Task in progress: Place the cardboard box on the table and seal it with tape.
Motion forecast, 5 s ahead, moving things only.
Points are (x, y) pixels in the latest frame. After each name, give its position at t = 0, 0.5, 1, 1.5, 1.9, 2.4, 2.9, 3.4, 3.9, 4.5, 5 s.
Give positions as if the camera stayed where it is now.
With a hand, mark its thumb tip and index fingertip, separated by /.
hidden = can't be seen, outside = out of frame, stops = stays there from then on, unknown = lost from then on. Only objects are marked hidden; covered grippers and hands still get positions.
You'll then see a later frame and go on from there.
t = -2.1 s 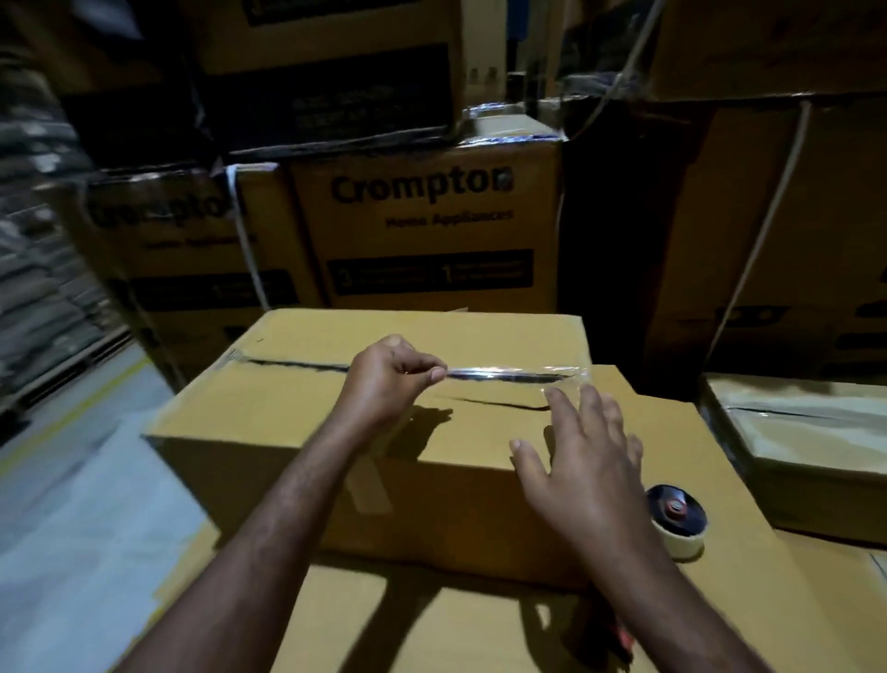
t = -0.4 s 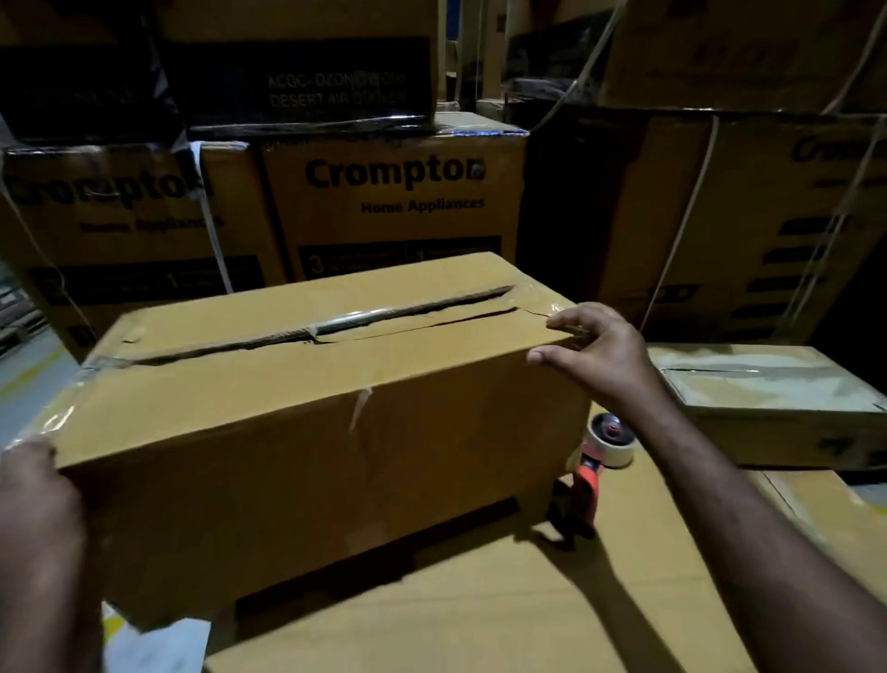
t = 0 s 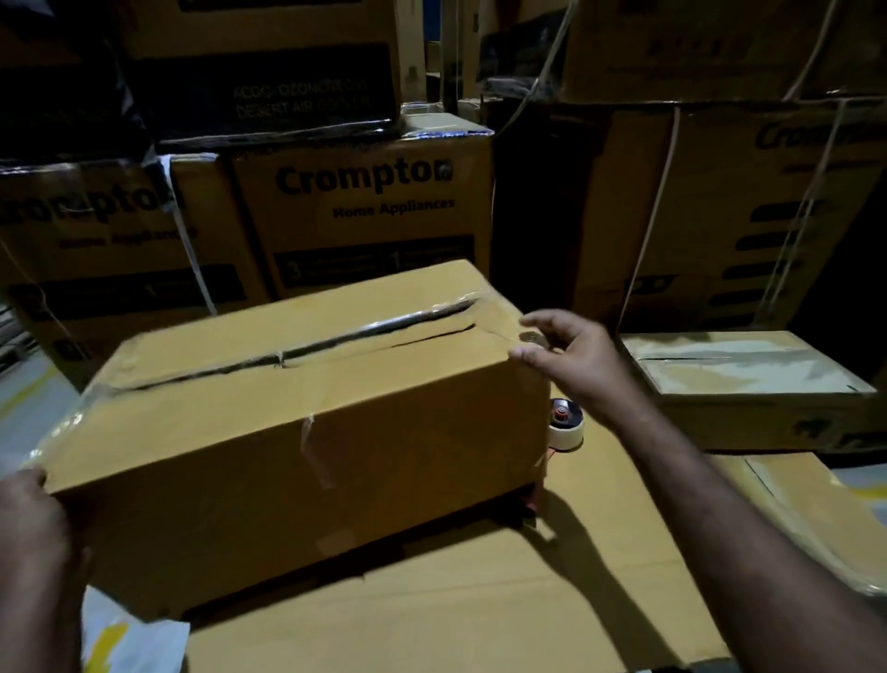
long brown cardboard box: (293, 432) (293, 440) (283, 439) (279, 452) (287, 448) (271, 414) (261, 414) (258, 426) (255, 406) (248, 405) (254, 400)
red tape dispenser with tape roll: (559, 441) (556, 435) (552, 429) (558, 416) (567, 415) (553, 444) (569, 475) (557, 483) (554, 468) (550, 475) (550, 475)

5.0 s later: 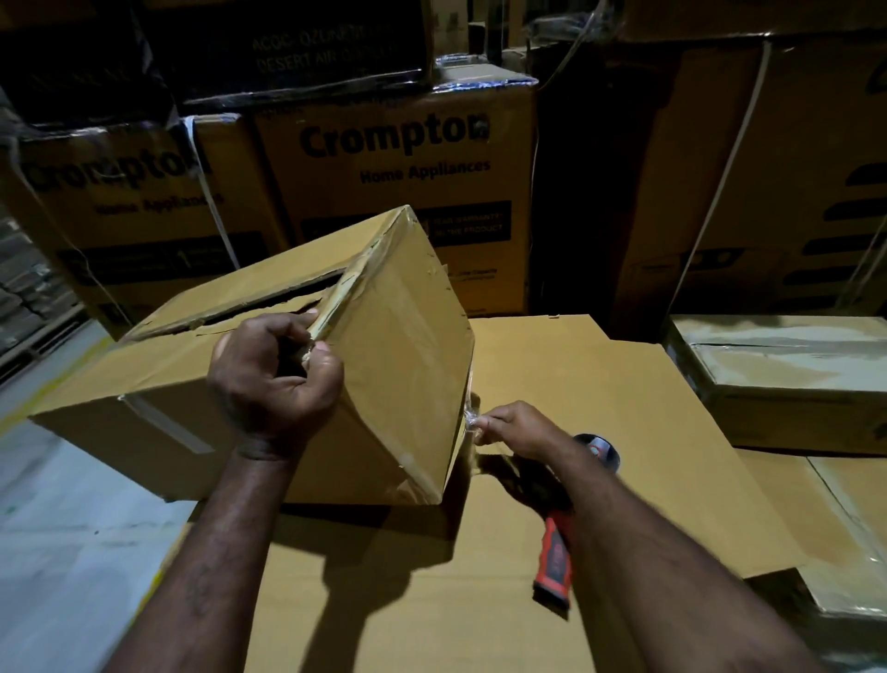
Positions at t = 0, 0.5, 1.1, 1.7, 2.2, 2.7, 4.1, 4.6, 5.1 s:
long brown cardboard box: (277, 372) (274, 367) (273, 362) (290, 399) (297, 388) (286, 390) (245, 346) (551, 216) outside
red tape dispenser with tape roll: (570, 497) (546, 503) (537, 498) (555, 525) (581, 527) (531, 471) (543, 464) stops
left hand: (317, 334)/(311, 331) (280, 331)/(268, 326) (320, 334)/(309, 333) (345, 403)/(338, 386) (396, 426)/(375, 406) (391, 425)/(379, 411) (93, 225)/(76, 223) unknown
right hand: (477, 421)/(471, 433) (477, 412)/(470, 431) (485, 397)/(482, 421) (469, 478)/(486, 477) (492, 458)/(523, 461) (489, 416)/(507, 396) (365, 225)/(390, 210) outside/(810, 19) outside

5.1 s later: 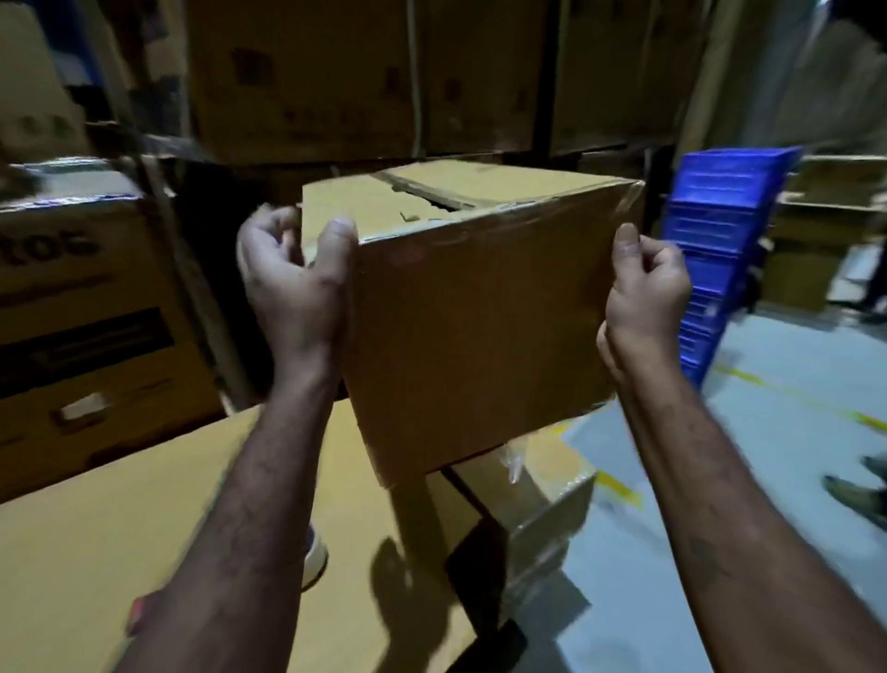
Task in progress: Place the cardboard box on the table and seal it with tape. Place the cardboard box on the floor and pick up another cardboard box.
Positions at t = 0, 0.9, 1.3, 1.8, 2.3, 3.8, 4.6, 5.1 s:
long brown cardboard box: (471, 305) (545, 367) (528, 382) (510, 411) (511, 410) hidden hidden hidden
left hand: (331, 210)/(309, 213) (458, 342)/(468, 328) (428, 355)/(450, 342) (424, 412)/(425, 393) (438, 414)/(439, 405) outside unknown
right hand: (628, 230)/(625, 242) (573, 461)/(594, 455) (529, 483)/(553, 475) (475, 501)/(487, 495) (479, 477)/(498, 495) outside unknown

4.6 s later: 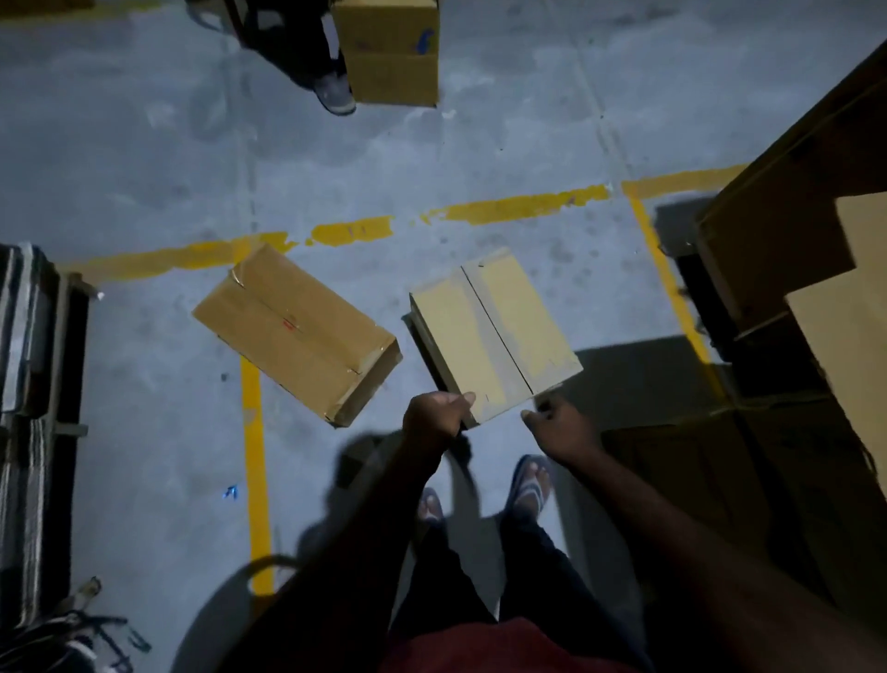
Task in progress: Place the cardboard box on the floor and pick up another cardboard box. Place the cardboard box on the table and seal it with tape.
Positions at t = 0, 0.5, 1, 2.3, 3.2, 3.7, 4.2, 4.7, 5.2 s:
pale yellow cardboard box: (492, 337) (492, 337) (483, 330) outside outside outside outside outside outside
left hand: (469, 400)/(461, 421) (489, 390)/(474, 389) (480, 401)/(459, 399) unknown
right hand: (523, 410)/(538, 406) (540, 365)/(554, 368) (537, 374)/(562, 373) unknown

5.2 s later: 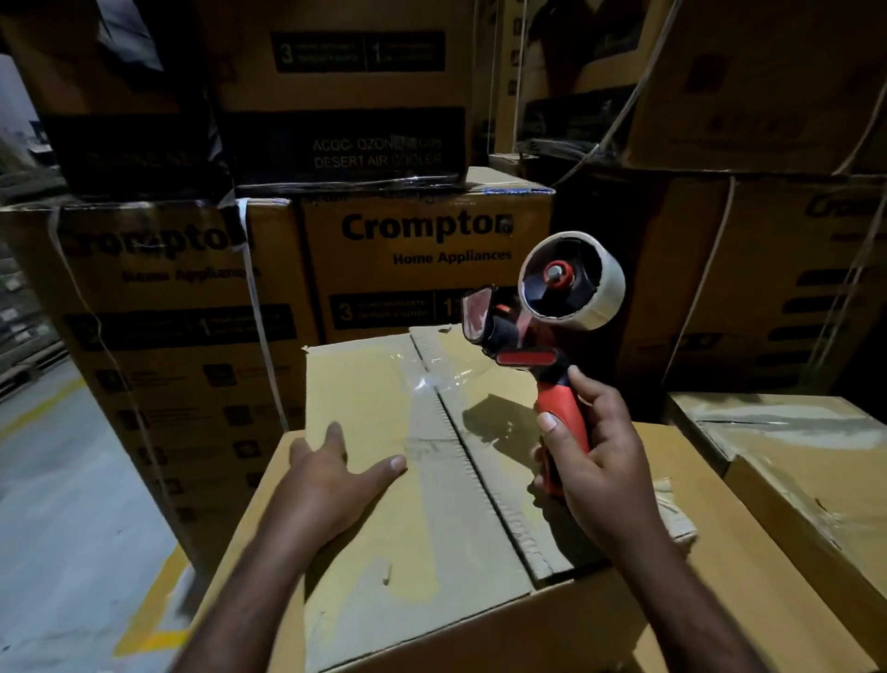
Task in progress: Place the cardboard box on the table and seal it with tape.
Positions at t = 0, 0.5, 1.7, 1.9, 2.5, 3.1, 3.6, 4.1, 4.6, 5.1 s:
red tape dispenser with tape roll: (543, 337) (544, 341) (435, 315) (441, 319) (427, 324) (426, 327) (445, 357) (440, 360) (460, 405) (465, 418)
pale yellow cardboard box: (464, 506) (468, 487) stops
left hand: (398, 453)/(328, 417) (418, 372)/(418, 368) (410, 318)/(413, 319) (411, 325)/(411, 327) (406, 330)/(402, 316) (406, 336)/(410, 341) (425, 326)/(416, 336) (435, 363)/(451, 346) (442, 358)/(448, 340) (463, 410)/(479, 380)
right hand: (545, 421)/(564, 370) (544, 431)/(565, 378) (442, 365)/(450, 325) (445, 370)/(455, 333) (434, 371)/(442, 330) (438, 371)/(444, 330) (453, 407)/(465, 351) (454, 407)/(457, 356) (472, 467)/(485, 394) (481, 490)/(487, 417)

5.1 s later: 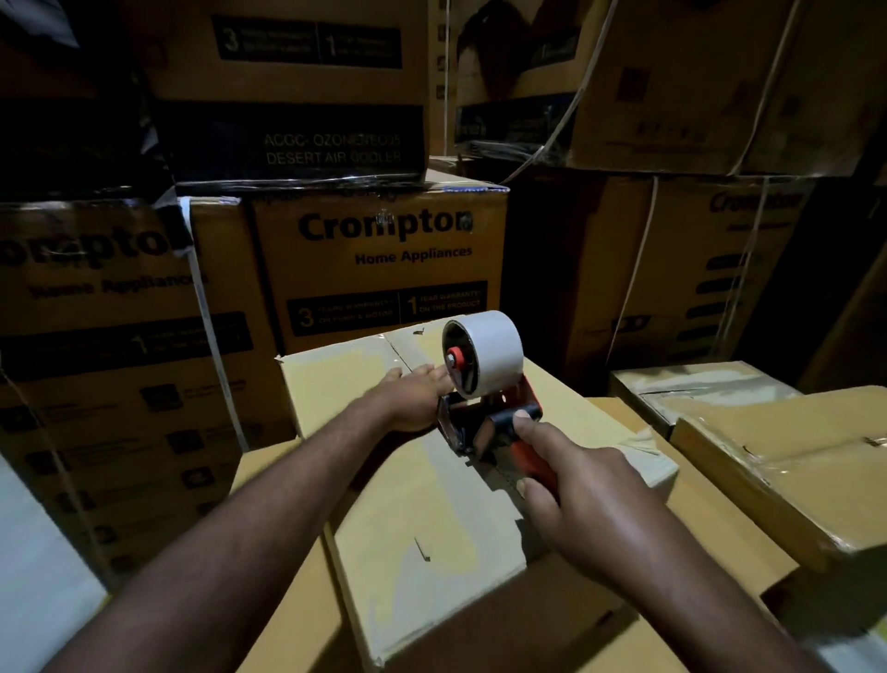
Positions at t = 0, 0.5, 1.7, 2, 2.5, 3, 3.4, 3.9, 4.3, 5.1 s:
red tape dispenser with tape roll: (488, 402) (570, 464) (684, 585) (704, 620) outside outside (699, 666) outside outside (724, 652)
left hand: (458, 401)/(467, 371) (462, 393)/(458, 371) (573, 506)/(554, 456) (567, 489)/(551, 445) (587, 500)/(544, 437) (543, 549)/(566, 505) (541, 551)/(555, 504) (577, 577)/(575, 519) (581, 587)/(573, 519) (611, 566)/(559, 492)
right hand: (519, 468)/(512, 398) (606, 556)/(598, 457) outside/(737, 575) outside/(769, 634) outside outside outside outside outside outside

